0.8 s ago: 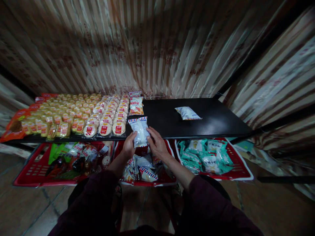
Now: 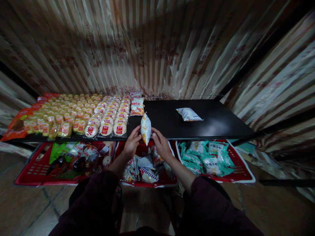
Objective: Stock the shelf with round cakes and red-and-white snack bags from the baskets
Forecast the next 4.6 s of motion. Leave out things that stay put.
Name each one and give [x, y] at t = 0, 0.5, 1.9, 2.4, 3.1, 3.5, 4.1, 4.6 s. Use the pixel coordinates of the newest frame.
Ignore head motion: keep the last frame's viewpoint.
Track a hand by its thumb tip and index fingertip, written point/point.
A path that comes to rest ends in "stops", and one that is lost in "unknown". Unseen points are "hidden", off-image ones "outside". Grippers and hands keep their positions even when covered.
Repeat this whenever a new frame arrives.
red-and-white snack bag: [146, 128] [146, 128] [142, 117] [139, 113] [139, 113] [138, 112] stops
left hand: [143, 135]/[141, 126] [144, 135]/[141, 125] [137, 125]/[137, 116] [135, 123]/[138, 116] [136, 126]/[139, 119] [137, 126]/[138, 118] stops
right hand: [154, 134]/[150, 129] [154, 135]/[149, 128] [146, 122]/[148, 117] [144, 118]/[145, 113] [142, 118]/[143, 112] [142, 118]/[143, 111] [143, 116]/[145, 108] unknown

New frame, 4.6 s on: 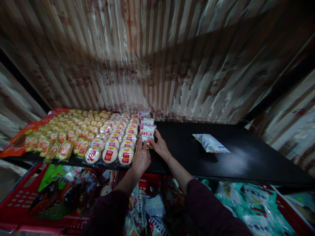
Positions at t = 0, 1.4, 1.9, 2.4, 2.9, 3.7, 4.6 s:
red-and-white snack bag: [172, 193] [172, 193] [172, 193] [172, 193] [172, 201] [175, 208] [168, 204]
left hand: [146, 151]/[147, 141] [155, 169]/[161, 166] [157, 208]/[161, 203] [161, 208]/[164, 195] [169, 216]/[173, 202] [164, 212]/[170, 208] [149, 172]/[149, 176]

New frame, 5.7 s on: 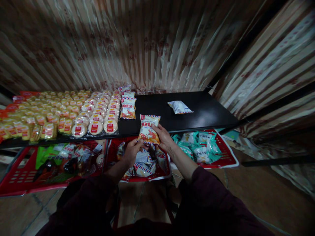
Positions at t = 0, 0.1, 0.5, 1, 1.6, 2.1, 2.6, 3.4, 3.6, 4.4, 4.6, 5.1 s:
red-and-white snack bag: [149, 129] [149, 130] [148, 130] [146, 129] [140, 128] [139, 132] [152, 146] [149, 140] [144, 135] [139, 125] [136, 124] [131, 123]
left hand: [145, 140]/[145, 143] [145, 140]/[145, 144] [143, 142]/[140, 131] [141, 140]/[140, 132] [135, 133]/[137, 129] [142, 144]/[138, 138] [149, 150]/[152, 143] [148, 145]/[148, 137] [144, 143]/[144, 137] [134, 132]/[135, 123] [133, 131]/[133, 123] [132, 131]/[133, 122]
right hand: [151, 126]/[151, 124] [150, 126]/[151, 124] [149, 126]/[150, 124] [154, 124]/[148, 121] [146, 131]/[146, 124] [144, 133]/[146, 123] [149, 128]/[147, 129] [152, 126]/[150, 126] [149, 128]/[146, 128] [148, 128]/[143, 123] [145, 129]/[141, 123] [141, 130]/[139, 120]

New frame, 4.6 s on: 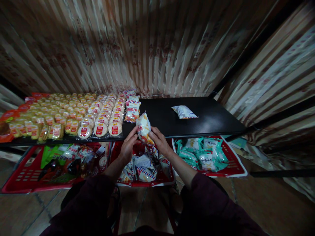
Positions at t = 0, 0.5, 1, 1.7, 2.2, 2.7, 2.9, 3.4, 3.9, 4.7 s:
red-and-white snack bag: [144, 128] [143, 127] [141, 124] [136, 119] stops
left hand: [137, 135]/[138, 126] [137, 134]/[138, 125] [136, 132]/[137, 124] [134, 127]/[134, 119] [134, 126]/[133, 118] [133, 128]/[132, 119] [132, 130]/[132, 120] stops
right hand: [149, 133]/[145, 127] [145, 133]/[144, 124] [145, 128]/[145, 120] [140, 123]/[139, 118] [139, 123]/[139, 118] [138, 123]/[138, 118] [139, 123]/[138, 117] [138, 123]/[138, 118] [139, 121]/[139, 116] [137, 119]/[139, 112]

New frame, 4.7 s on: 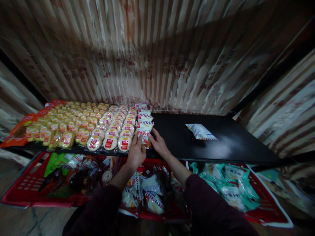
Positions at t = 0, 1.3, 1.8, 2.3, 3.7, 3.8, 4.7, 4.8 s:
red-and-white snack bag: [151, 184] [151, 184] [151, 184] [159, 187] [163, 183] [164, 183] [168, 177] [169, 177]
left hand: [142, 147]/[142, 135] [150, 192]/[156, 184] unknown
right hand: [149, 135]/[151, 128] [158, 183]/[152, 175] [159, 182]/[155, 175] [155, 175]/[154, 169] [161, 159]/[156, 160] [161, 161]/[156, 160] [162, 159]/[160, 160] [162, 159]/[161, 160]

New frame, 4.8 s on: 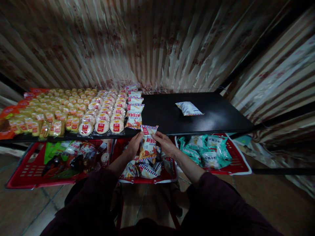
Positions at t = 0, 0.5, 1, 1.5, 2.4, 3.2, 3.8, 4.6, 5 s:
red-and-white snack bag: [148, 143] [151, 139] [153, 139] [154, 139] [154, 137] [157, 133] [160, 133] [158, 128] [155, 128]
right hand: [152, 135]/[151, 137] [155, 132]/[155, 132] [160, 128]/[159, 132] [162, 126]/[161, 131] [156, 137]/[155, 130] [160, 132]/[161, 127] [163, 131]/[160, 127] [165, 130]/[160, 126] [161, 131]/[159, 125]

